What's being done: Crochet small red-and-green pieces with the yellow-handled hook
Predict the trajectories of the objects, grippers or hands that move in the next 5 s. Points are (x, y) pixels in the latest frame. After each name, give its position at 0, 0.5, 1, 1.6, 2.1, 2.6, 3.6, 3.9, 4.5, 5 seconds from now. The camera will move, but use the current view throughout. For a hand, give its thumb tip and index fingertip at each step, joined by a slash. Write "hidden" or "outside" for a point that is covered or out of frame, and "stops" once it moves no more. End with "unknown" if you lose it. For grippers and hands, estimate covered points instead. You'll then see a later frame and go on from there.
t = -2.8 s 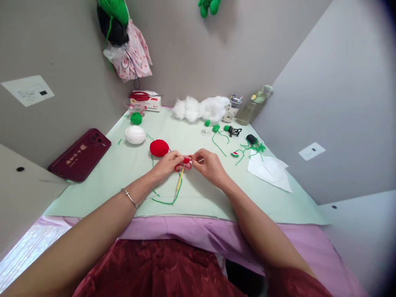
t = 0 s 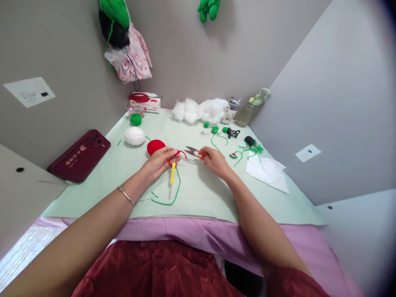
yellow-handled crochet hook: (172, 173) (172, 174) (172, 174) (182, 169) (193, 163) (204, 183) (212, 187) (207, 186) (226, 178) (225, 194)
small red crochet piece: (175, 158) (175, 157) (176, 157) (176, 158) (176, 159) (178, 182) (197, 200) (188, 195) (216, 182) (214, 208)
red yarn strand: hidden hidden hidden hidden hidden (161, 161) (146, 184) (165, 195) (186, 183) (173, 180)
right hand: (207, 158)/(197, 157) (196, 154)/(192, 156) (189, 156)/(188, 158) (192, 156)/(186, 151) (184, 163)/(178, 162) (190, 180)/(183, 177) (196, 195)/(199, 195) (188, 191)/(191, 189) (213, 177)/(216, 180) (213, 203)/(218, 204)

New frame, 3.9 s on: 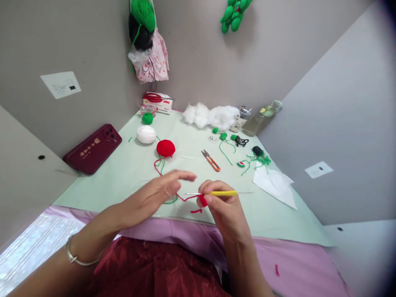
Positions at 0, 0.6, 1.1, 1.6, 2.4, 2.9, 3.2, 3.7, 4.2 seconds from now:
yellow-handled crochet hook: (223, 193) (242, 187) (243, 203) (233, 187) (222, 189) (195, 189) (205, 185) stops
small red crochet piece: (203, 200) (231, 189) (230, 217) (219, 190) (204, 195) (179, 202) (190, 195) (186, 199) (190, 201)
red yarn strand: (180, 197) (200, 187) (188, 183) (165, 182) (178, 181) (171, 206) (175, 180) hidden hidden
white yarn strand: (133, 187) (133, 187) (133, 187) (136, 174) (141, 155) (179, 183) (166, 158) (182, 185) (184, 188)
left hand: (183, 181)/(198, 179) (187, 190)/(184, 197) (174, 166)/(175, 168) (128, 179)/(128, 184) (134, 154)/(137, 156) (175, 178)/(177, 186) (161, 155)/(161, 160) (178, 176)/(179, 184) (182, 181)/(191, 161)
right hand: (203, 196)/(205, 194) (229, 184)/(231, 188) (230, 212)/(234, 213) (220, 186)/(221, 186) (205, 189)/(205, 190) (174, 194)/(175, 194) (186, 187)/(186, 184) (181, 191)/(180, 190) (185, 192)/(185, 193)

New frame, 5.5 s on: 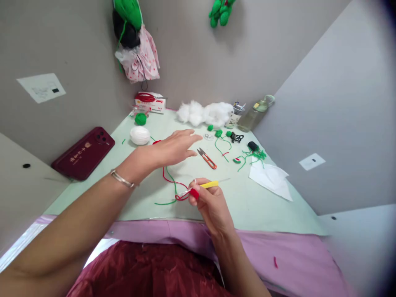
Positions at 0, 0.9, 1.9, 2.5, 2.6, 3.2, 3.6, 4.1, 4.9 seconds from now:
yellow-handled crochet hook: (209, 185) (207, 187) (207, 233) (220, 199) (219, 198) (214, 195) (218, 199) (209, 208) (205, 234)
small red crochet piece: (194, 195) (189, 199) (195, 193) (193, 198) (193, 198) (189, 194) (191, 197) (184, 201) (192, 223)
red yarn strand: (173, 181) hidden (163, 170) stops
white yarn strand: (194, 181) (187, 179) (185, 176) (182, 180) (182, 179) (179, 178) (177, 181) (173, 180) (189, 208)
left hand: (201, 136)/(201, 127) (190, 185)/(197, 184) (195, 192)/(195, 172) (197, 193)/(195, 174) (197, 193)/(195, 174) (196, 195)/(194, 171) (194, 195)/(192, 182) (188, 195)/(181, 197) (193, 219)/(190, 220)
right hand: (194, 183)/(193, 185) (187, 191)/(187, 193) (195, 203)/(193, 197) (198, 194)/(195, 190) (197, 193)/(194, 190) (193, 191)/(189, 187) (195, 194)/(193, 193) (200, 196)/(193, 191) (188, 197)/(189, 207)

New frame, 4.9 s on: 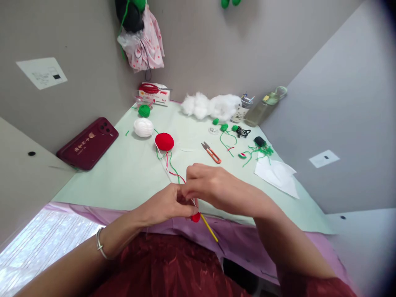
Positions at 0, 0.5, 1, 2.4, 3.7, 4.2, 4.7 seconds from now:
yellow-handled crochet hook: (209, 228) (212, 197) (213, 192) (216, 194) (223, 186) (231, 191) (230, 197)
small red crochet piece: (196, 216) (188, 187) (191, 186) (190, 189) (208, 197) (204, 189) (199, 190)
red yarn strand: (170, 172) (170, 172) (170, 172) (170, 172) (186, 196) (169, 162) (169, 162)
white yarn strand: (193, 201) (180, 170) (178, 167) (173, 167) (167, 175) (195, 174) (190, 172)
left hand: (197, 213)/(193, 214) (192, 182)/(186, 185) (192, 180)/(188, 173) (193, 181)/(188, 166) (144, 129)/(168, 152) (202, 189)/(206, 172) (202, 185)/(202, 169)
right hand: (192, 190)/(193, 201) (225, 174)/(227, 154) (191, 187)/(193, 182) (190, 187)/(189, 186) (207, 190)/(207, 191) (205, 184)/(206, 183) (202, 186)/(201, 185)

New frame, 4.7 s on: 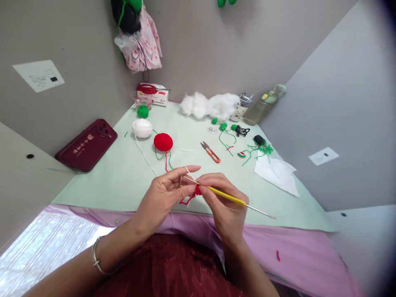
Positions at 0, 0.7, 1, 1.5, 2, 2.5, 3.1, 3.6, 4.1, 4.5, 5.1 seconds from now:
yellow-handled crochet hook: (228, 196) (225, 224) (219, 231) (219, 225) (232, 196) (234, 186) (228, 196) (228, 181) (240, 183) (243, 207) (224, 197)
small red crochet piece: (197, 190) (203, 186) (203, 187) (199, 186) (195, 187) (194, 189) (187, 188) (195, 190) (195, 190) (193, 188) (196, 188)
left hand: (200, 185)/(200, 169) (204, 185)/(202, 164) (205, 186)/(204, 168) (203, 183)/(202, 164) (199, 183)/(199, 162) (197, 186)/(199, 166) (194, 179)/(196, 168) (199, 189)/(197, 165) (198, 189)/(199, 169) (198, 187)/(198, 169) (204, 192)/(200, 164)
right hand: (200, 186)/(198, 185) (206, 190)/(201, 186) (202, 196)/(201, 191) (202, 194)/(198, 192) (211, 187)/(208, 181) (213, 181)/(207, 180) (205, 186)/(199, 180) (212, 177)/(206, 178) (221, 183)/(211, 187) (213, 194)/(203, 193) (202, 189)/(196, 186)

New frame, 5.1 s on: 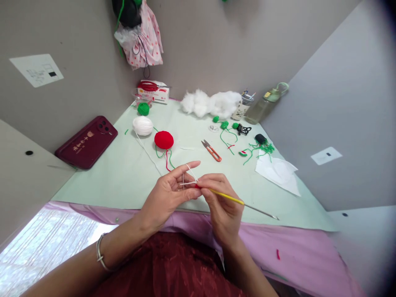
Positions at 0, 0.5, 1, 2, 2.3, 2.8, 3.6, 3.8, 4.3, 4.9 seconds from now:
yellow-handled crochet hook: (226, 196) (221, 186) (224, 193) (223, 195) (225, 195) (225, 195) (221, 213) (214, 222) (238, 199) (221, 205)
small red crochet piece: (197, 186) (200, 196) (197, 190) (198, 189) (199, 188) (198, 184) (196, 184) (196, 184) (188, 188) (192, 187)
red yarn strand: (167, 162) (187, 186) (180, 188) (184, 182) (191, 181) (173, 189) (166, 160) stops
left hand: (205, 191)/(201, 163) (191, 181)/(196, 171) (194, 185)/(202, 167) (183, 182)/(198, 175) (189, 179)/(198, 166) (195, 183)/(197, 163) (198, 180)/(196, 163) (199, 184)/(197, 163) (191, 186)/(194, 163) (195, 183)/(196, 165)
right hand: (203, 187)/(197, 185) (200, 190)/(200, 191) (201, 189)/(196, 188) (202, 189)/(198, 185) (203, 188)/(199, 186) (203, 185)/(201, 182) (202, 190)/(198, 182) (199, 195)/(194, 189) (215, 192)/(208, 188) (200, 190)/(191, 183)

